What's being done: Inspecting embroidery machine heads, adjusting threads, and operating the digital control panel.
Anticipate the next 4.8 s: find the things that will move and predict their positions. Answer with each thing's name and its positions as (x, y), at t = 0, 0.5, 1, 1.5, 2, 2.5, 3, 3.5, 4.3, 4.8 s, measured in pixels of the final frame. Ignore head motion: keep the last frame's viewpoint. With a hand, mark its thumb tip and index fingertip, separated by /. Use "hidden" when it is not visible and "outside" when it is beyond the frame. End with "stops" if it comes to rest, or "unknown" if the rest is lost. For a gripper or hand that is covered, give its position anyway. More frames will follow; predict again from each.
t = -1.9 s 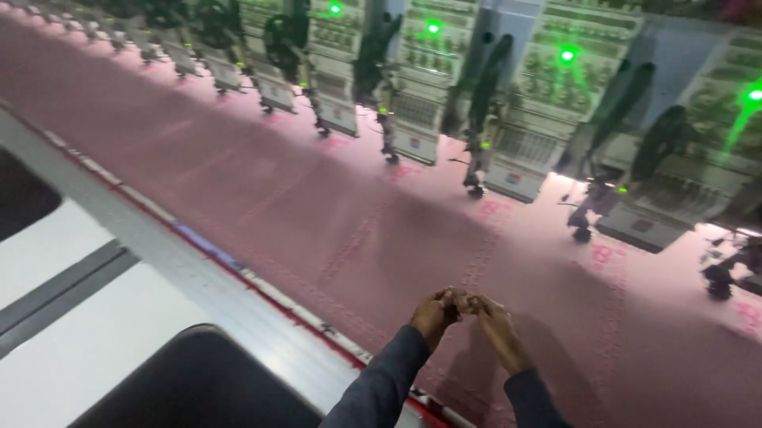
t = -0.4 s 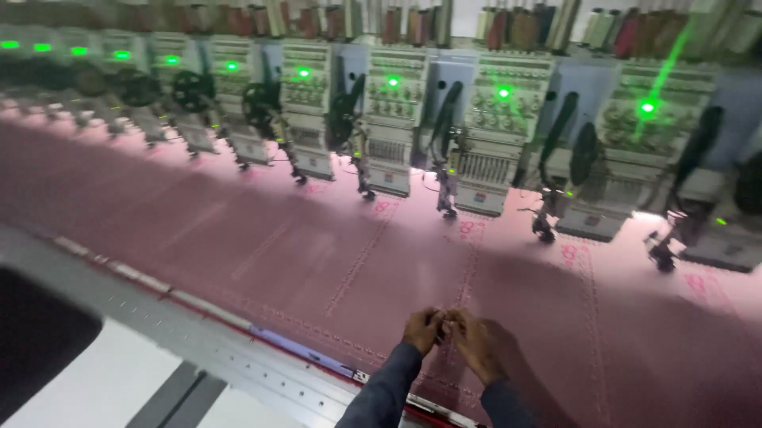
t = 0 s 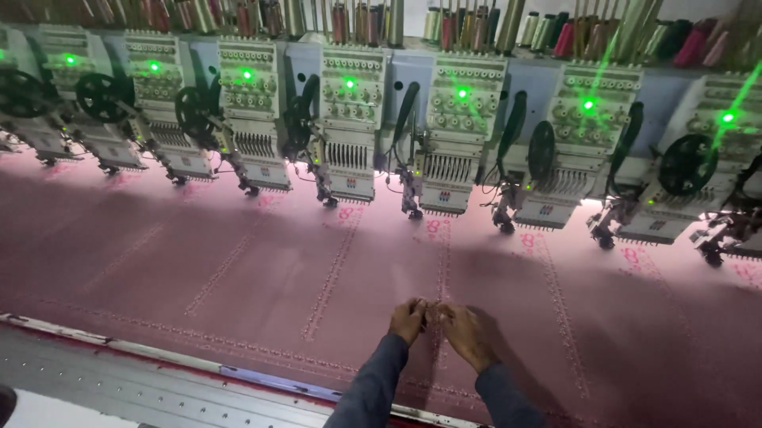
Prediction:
bunch of loose pink thread scraps: (431, 311) (427, 279) (431, 249) (440, 253) (441, 251) (438, 248) (432, 240) (427, 245) (444, 256) (436, 252)
left hand: (424, 301)/(430, 310) (410, 270)/(417, 277) (417, 240)/(415, 241) (434, 237)/(431, 238) (432, 239)/(433, 240) (433, 243)/(438, 243) (426, 235)/(433, 234) (417, 238)/(421, 235) (440, 260)/(439, 258) (427, 246)/(427, 243)
right hand: (444, 316)/(434, 315) (445, 286)/(439, 279) (442, 267)/(439, 259) (439, 265)/(439, 259) (452, 244)/(446, 242) (433, 221)/(433, 225) (432, 208)/(430, 208) (433, 249)/(437, 246) (444, 252)/(447, 252) (441, 254)/(444, 254)

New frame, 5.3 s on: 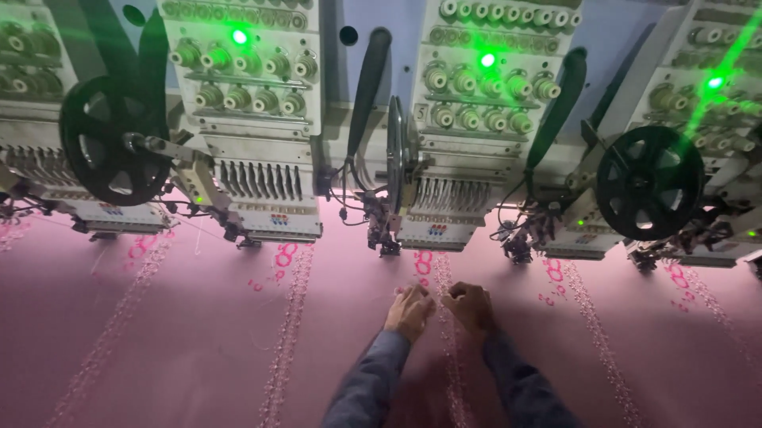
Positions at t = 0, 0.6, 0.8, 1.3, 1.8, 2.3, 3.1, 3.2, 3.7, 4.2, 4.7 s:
bunch of loose pink thread scraps: (436, 298) (404, 294) (396, 296) (398, 303) (388, 304) (381, 313) (322, 348) (309, 351) (289, 347) (292, 339) (308, 327)
left hand: (428, 312)/(430, 307) (392, 300)/(400, 292) (383, 293)/(391, 288) (391, 312)/(397, 305) (386, 306)/(384, 308) (375, 305)/(372, 312) (305, 326)/(315, 327) (301, 328)/(303, 324) (286, 352)/(293, 349) (254, 284)/(263, 285) (305, 271)/(306, 271)
right hand: (443, 298)/(447, 292) (409, 308)/(407, 292) (404, 305)/(400, 298) (410, 313)/(403, 304) (396, 310)/(385, 300) (398, 326)/(382, 314) (329, 355)/(332, 356) (314, 359)/(315, 359) (292, 343)/(293, 344) (302, 334)/(300, 335) (312, 326)/(311, 328)

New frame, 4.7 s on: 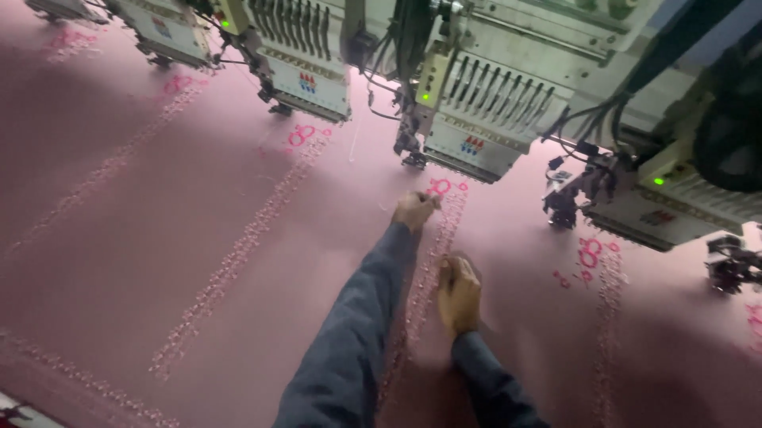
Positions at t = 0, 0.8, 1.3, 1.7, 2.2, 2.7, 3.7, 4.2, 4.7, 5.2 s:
bunch of loose pink thread scraps: (441, 262) (435, 191) (434, 193) (401, 220) (377, 269) (407, 241) (409, 227) (411, 226) (426, 233) (418, 228)
left hand: (436, 202)/(434, 203) (426, 211)/(434, 204) (426, 209)/(433, 197) (396, 218)/(399, 205) (362, 250)/(365, 261) (400, 233)/(408, 250) (405, 230)/(410, 218) (404, 218)/(410, 223) (437, 237)/(429, 232) (410, 226)/(409, 220)
right hand: (446, 263)/(442, 263) (438, 164)/(442, 165) (433, 158)/(438, 166) (446, 219)/(439, 217) (399, 245)/(404, 243) (453, 244)/(440, 246) (426, 213)/(432, 226) (453, 214)/(452, 222) (464, 236)/(456, 242) (451, 234)/(450, 227)

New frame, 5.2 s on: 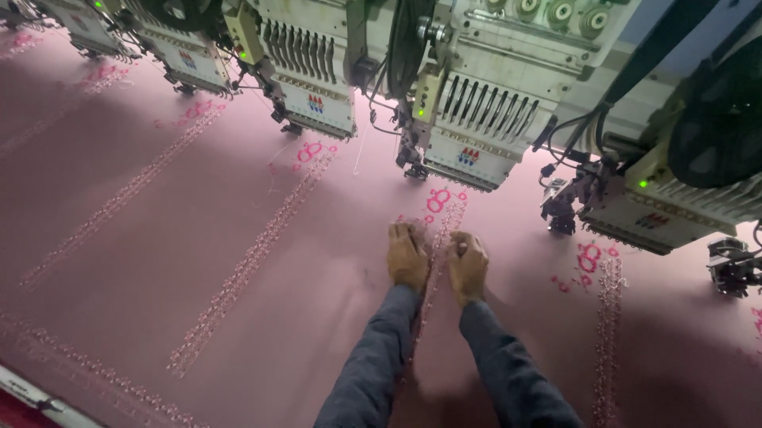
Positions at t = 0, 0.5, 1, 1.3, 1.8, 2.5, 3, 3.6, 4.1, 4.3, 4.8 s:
bunch of loose pink thread scraps: (420, 235) (430, 239) (433, 240) (427, 239) (418, 238) (364, 212) (375, 192) (362, 225) (382, 283) (381, 268) (378, 274)
left hand: (413, 234)/(412, 229) (439, 245)/(432, 242) (424, 239)/(423, 236) (428, 239)/(420, 233) (415, 233)/(416, 227) (357, 181)/(350, 172) (354, 174)/(346, 161) (347, 233)/(354, 233) (360, 278)/(365, 272) (367, 302)/(376, 278) (364, 293)/(371, 272)
right hand: (452, 241)/(451, 234) (466, 241)/(460, 236) (451, 240)/(447, 231) (425, 247)/(422, 233) (422, 244)/(417, 237) (372, 207)/(374, 200) (371, 186)/(373, 181) (358, 241)/(350, 230) (404, 296)/(399, 283) (378, 292)/(381, 263) (374, 298)/(391, 263)

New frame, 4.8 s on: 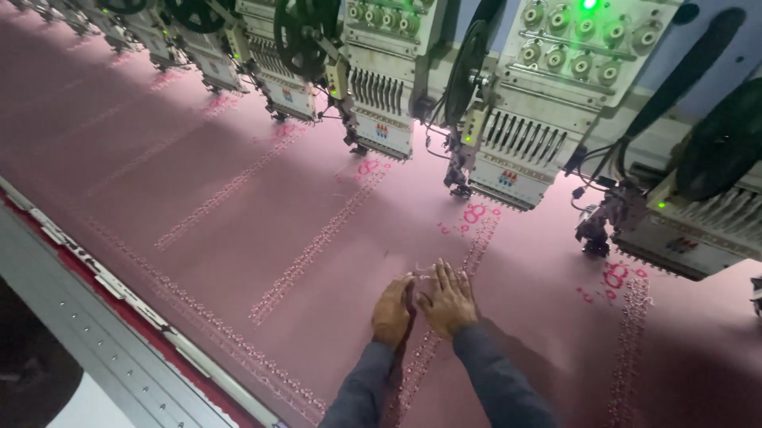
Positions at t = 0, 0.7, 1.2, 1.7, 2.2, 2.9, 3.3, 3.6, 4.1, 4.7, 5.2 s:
bunch of loose pink thread scraps: (419, 276) (400, 291) (422, 296) (389, 308) (412, 329) (469, 335) (432, 308) (449, 299) (443, 293) (444, 281) (444, 284)
left hand: (405, 291)/(413, 273) (391, 299)/(399, 291) (401, 272)/(393, 251) (377, 330)/(387, 312) (404, 336)/(409, 325) (474, 374)/(473, 345) (427, 317)/(430, 304) (456, 309)/(450, 304) (450, 293)/(445, 292) (443, 295)/(435, 281) (449, 290)/(446, 283)
right hand: (414, 296)/(431, 269) (406, 323)/(405, 294) (423, 320)/(431, 293) (391, 334)/(390, 302) (408, 329)/(409, 332) (472, 327)/(470, 306) (457, 377)/(454, 339) (496, 342)/(487, 327) (481, 306)/(480, 301) (451, 274)/(469, 280) (474, 274)/(473, 282)

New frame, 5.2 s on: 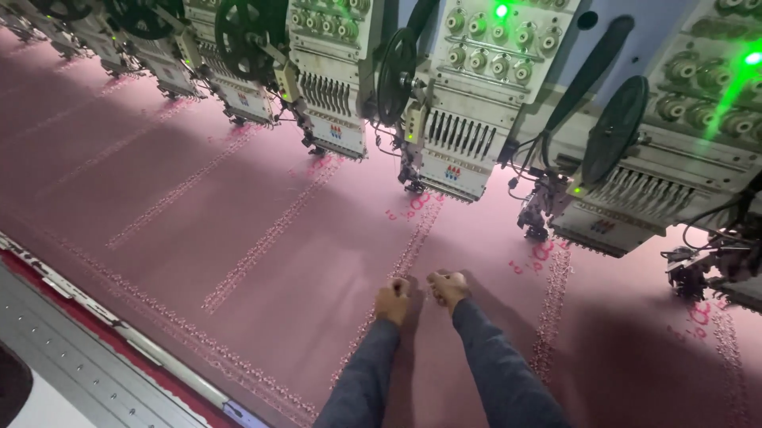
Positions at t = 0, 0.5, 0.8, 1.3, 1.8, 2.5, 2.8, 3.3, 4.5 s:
bunch of loose pink thread scraps: (402, 285) (415, 311) (413, 328) (477, 404) outside outside outside hidden hidden
left hand: (406, 291)/(404, 284) (390, 342)/(394, 331) (387, 344)/(397, 334) (480, 426)/(479, 411) outside outside unknown
right hand: (429, 274)/(430, 282) (420, 328)/(414, 312) (437, 362)/(421, 353) outside outside outside unknown

